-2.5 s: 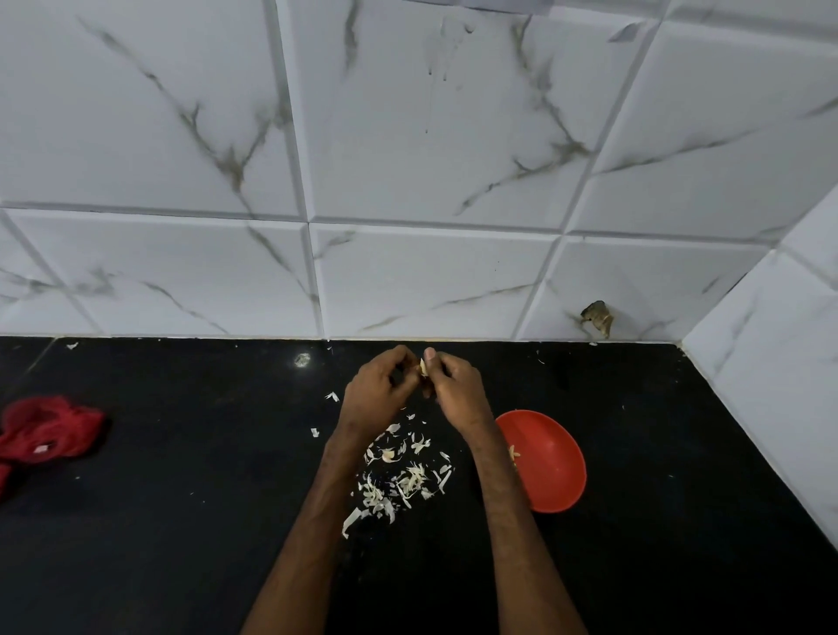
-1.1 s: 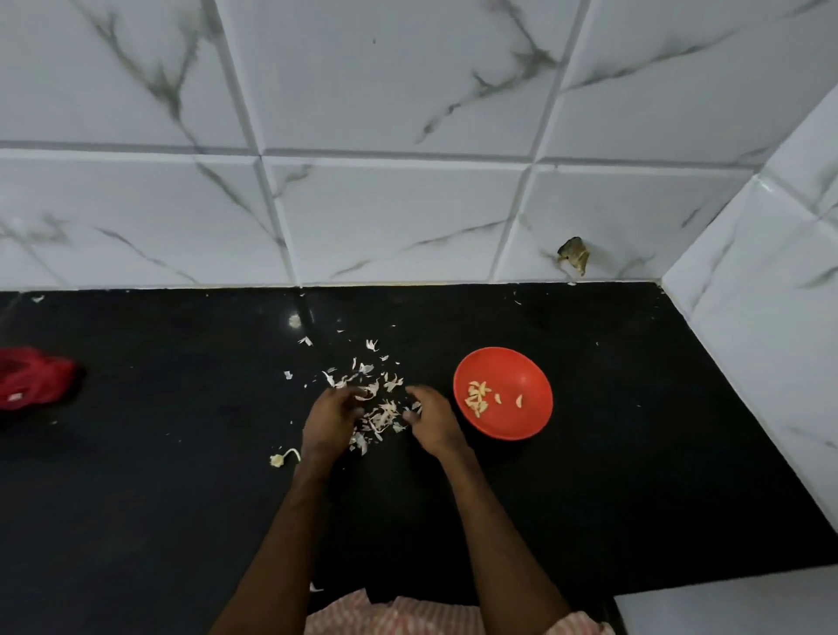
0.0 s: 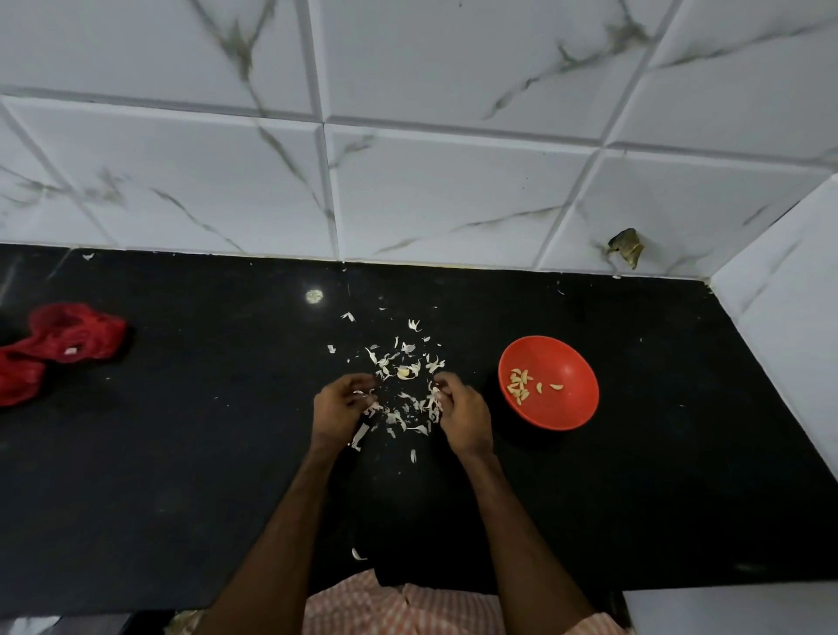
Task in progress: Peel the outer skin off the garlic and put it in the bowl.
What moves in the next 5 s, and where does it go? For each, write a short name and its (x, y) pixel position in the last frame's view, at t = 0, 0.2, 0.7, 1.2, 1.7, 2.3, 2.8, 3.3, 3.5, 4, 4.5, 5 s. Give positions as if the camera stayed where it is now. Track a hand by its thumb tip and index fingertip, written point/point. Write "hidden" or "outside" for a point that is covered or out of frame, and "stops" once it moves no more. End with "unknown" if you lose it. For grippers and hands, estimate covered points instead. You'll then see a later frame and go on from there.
garlic clove: hidden hidden hidden hidden hidden hidden (447, 362) (436, 383) (440, 374) (444, 377) (450, 362) (463, 361)
pile of garlic skins: (401, 403) (397, 401) (389, 401) (389, 402) (387, 402) (389, 401) (405, 399) (405, 403) (405, 398) (402, 396) (398, 392) (396, 383)
left hand: (370, 403)/(369, 383) (365, 401)/(361, 390) (360, 393)/(363, 396) (361, 397)/(366, 393) (376, 391)/(367, 377) (370, 383)/(366, 378) (414, 409)/(415, 393) (393, 397)/(400, 395) (423, 423)/(420, 390) (392, 408)/(406, 405) (420, 444)/(423, 422) (441, 433)/(438, 393)
right hand: (441, 395)/(436, 380) (422, 419)/(422, 395) (381, 427)/(372, 411) (402, 394)/(394, 375) (402, 383)/(396, 375) (403, 390)/(395, 380) (459, 367)/(446, 357) (437, 383)/(431, 384) (443, 375)/(436, 374) (448, 379)/(441, 378) (452, 365)/(449, 359) (468, 365)/(454, 359)

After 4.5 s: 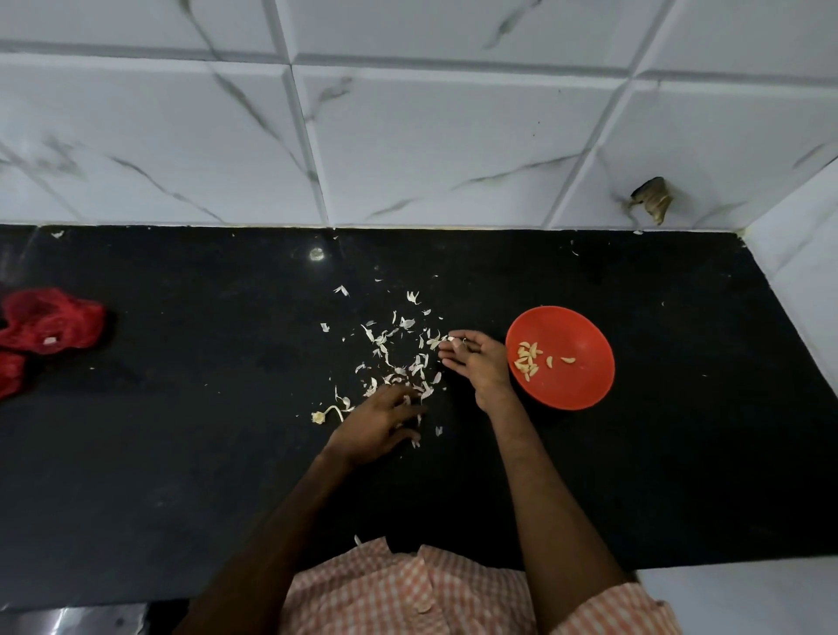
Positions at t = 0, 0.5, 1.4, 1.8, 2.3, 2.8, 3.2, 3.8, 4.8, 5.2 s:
garlic clove: (452, 339) (466, 338) (454, 336) (455, 334) (465, 326) (457, 331) (448, 357) (440, 338) stops
pile of garlic skins: (397, 373) (394, 364) (391, 355) (381, 349) (376, 359) (364, 349) (352, 364) stops
left hand: (421, 428)/(425, 403) (443, 417)/(440, 373) (415, 383)/(399, 343) (383, 376)/(391, 338) (446, 374)/(433, 343) (432, 331)/(427, 298) (386, 344)/(384, 314) (436, 345)/(445, 353) (437, 346)/(433, 354) (432, 346)/(435, 358)
right hand: (454, 343)/(450, 336) (471, 342)/(456, 336) (459, 339)/(446, 333) (457, 340)/(448, 329) (468, 331)/(461, 320) (459, 335)/(456, 327) (448, 368)/(430, 351) (441, 334)/(442, 334) (440, 335)/(436, 342) (439, 338)/(431, 345)

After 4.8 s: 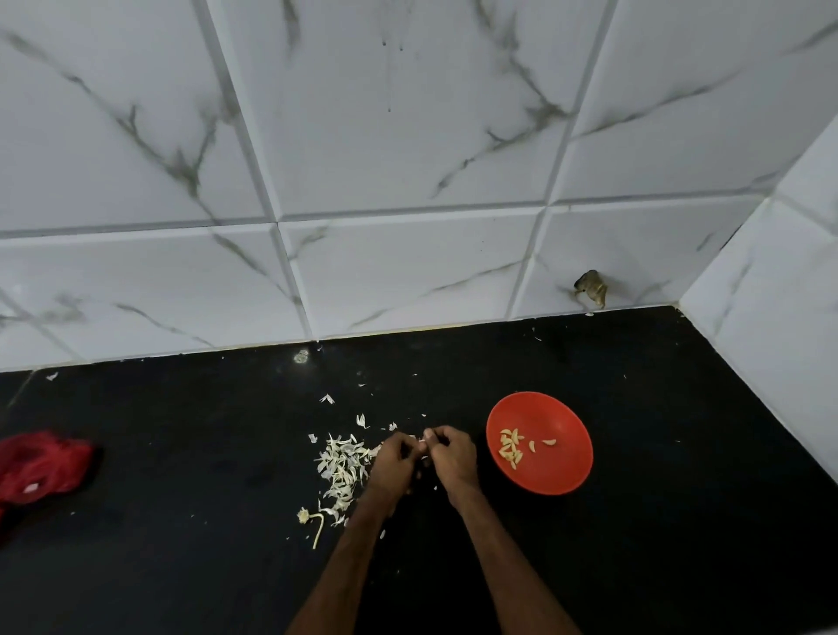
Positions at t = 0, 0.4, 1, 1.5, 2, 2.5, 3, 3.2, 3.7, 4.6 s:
garlic clove: (423, 440) (422, 440) hidden hidden (368, 434) (388, 433) (408, 432) (404, 432) (408, 423) (408, 430)
left hand: (422, 444)/(419, 453) (417, 445)/(422, 457) (317, 430)/(328, 443) (338, 433)/(346, 446) (370, 437)/(383, 446) (400, 425)/(407, 441) (402, 430)/(407, 445) (400, 429)/(407, 443) (402, 425)/(404, 428) (403, 429)/(405, 437)
right hand: (425, 432)/(422, 440) (424, 435)/(417, 443) (365, 472)/(357, 438) (349, 468)/(348, 439) (372, 433)/(375, 439) (409, 435)/(402, 435) (410, 425)/(406, 433) (407, 425)/(404, 439) (412, 419)/(403, 428) (404, 432)/(410, 450)

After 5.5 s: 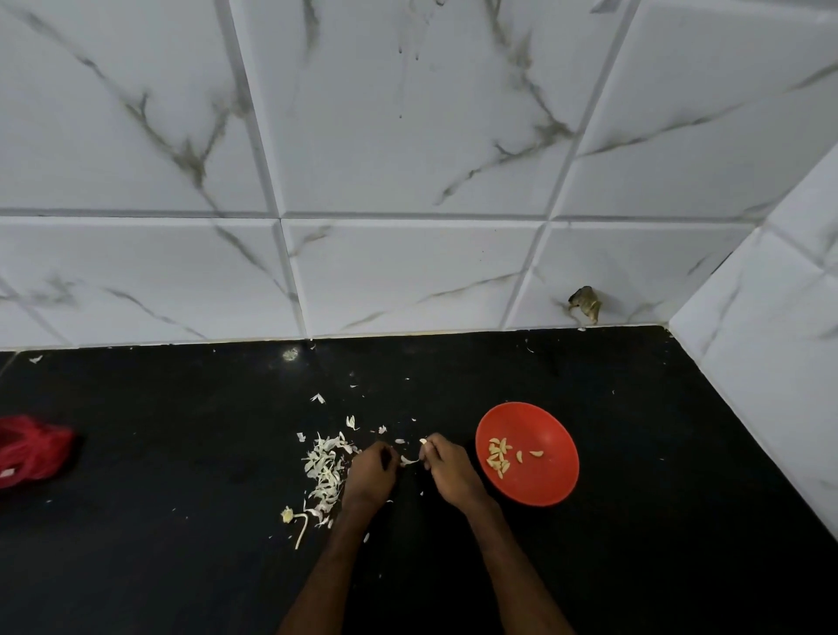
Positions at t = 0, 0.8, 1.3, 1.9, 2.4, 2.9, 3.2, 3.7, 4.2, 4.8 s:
garlic clove: (423, 443) (408, 443) (408, 441) (408, 443) (406, 448) (402, 444) (403, 442) (405, 435) (403, 432) (405, 423)
left hand: (395, 456)/(397, 458) (406, 450)/(404, 463) (407, 445)/(410, 460) (402, 449)/(402, 464) (402, 455)/(399, 468) (397, 439)/(401, 464) (397, 439)/(398, 461) (394, 439)/(392, 461) (400, 433)/(404, 432) (403, 430)/(400, 434)
right hand: (427, 446)/(421, 462) (422, 450)/(417, 457) (417, 446)/(411, 455) (416, 453)/(406, 462) (422, 466)/(411, 476) (411, 444)/(405, 461) (410, 441)/(404, 457) (410, 438)/(405, 456) (406, 431)/(400, 451) (409, 423)/(404, 424)

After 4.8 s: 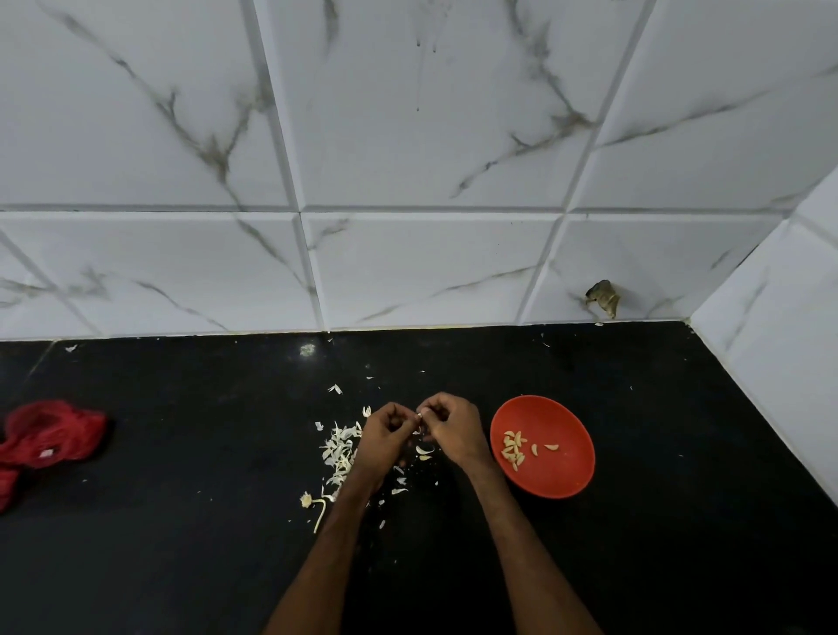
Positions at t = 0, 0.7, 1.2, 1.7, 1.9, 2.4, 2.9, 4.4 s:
garlic clove: (420, 414) (425, 410) (423, 417) (425, 408) (425, 407) (420, 402) (411, 397) (416, 401)
left hand: (418, 420)/(415, 424) (421, 412)/(418, 415) (418, 421)/(419, 421) (417, 411)/(420, 414) (424, 418)/(421, 413) (414, 410)/(419, 415) (410, 405)/(415, 415) (411, 402)/(417, 419)
right hand: (424, 414)/(419, 414) (431, 414)/(422, 416) (422, 420)/(422, 427) (430, 409)/(425, 415) (430, 410)/(425, 414) (419, 408)/(417, 414) (431, 399)/(425, 404) (421, 397)/(417, 400)

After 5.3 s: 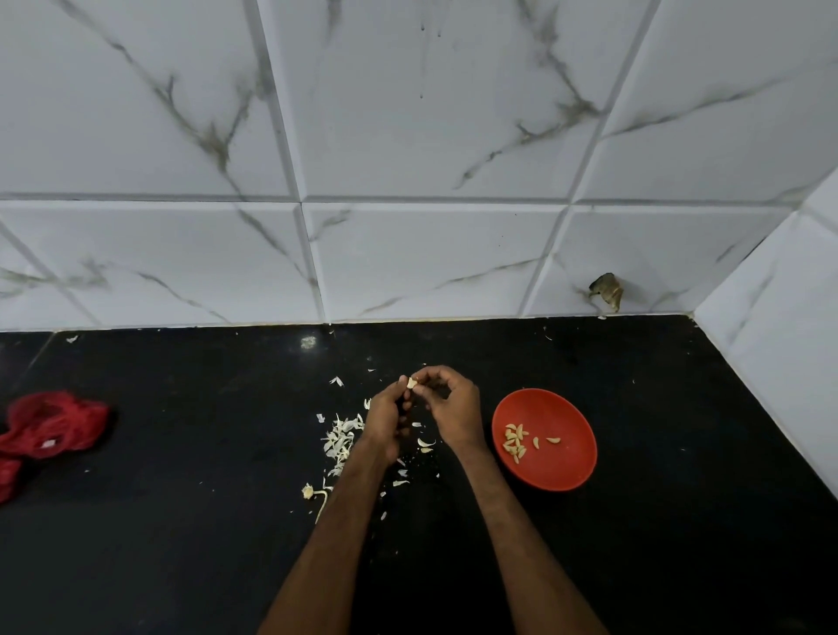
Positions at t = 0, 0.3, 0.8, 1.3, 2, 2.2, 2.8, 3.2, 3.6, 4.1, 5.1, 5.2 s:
garlic clove: (411, 384) (409, 380) (405, 379) (408, 376) (414, 379) (416, 377) (413, 371) (418, 367) (418, 376) (443, 398) hidden hidden
left hand: (404, 379)/(407, 401) (404, 377)/(407, 398) (400, 375)/(405, 394) (401, 373)/(407, 390) (407, 375)/(413, 382) (409, 375)/(413, 383) (407, 366)/(413, 379) (403, 362)/(410, 370) (385, 361)/(394, 368) (393, 413)/(394, 407) (410, 451)/(413, 445) (409, 454)/(413, 448)
right hand: (415, 389)/(414, 380) (412, 387)/(412, 381) (411, 384)/(410, 381) (414, 380)/(410, 377) (419, 381)/(421, 365) (422, 379)/(425, 364) (419, 373)/(414, 364) (417, 372)/(411, 361) (421, 378)/(409, 364) (462, 385)/(439, 388) (449, 414)/(445, 415) (436, 444)/(438, 442)

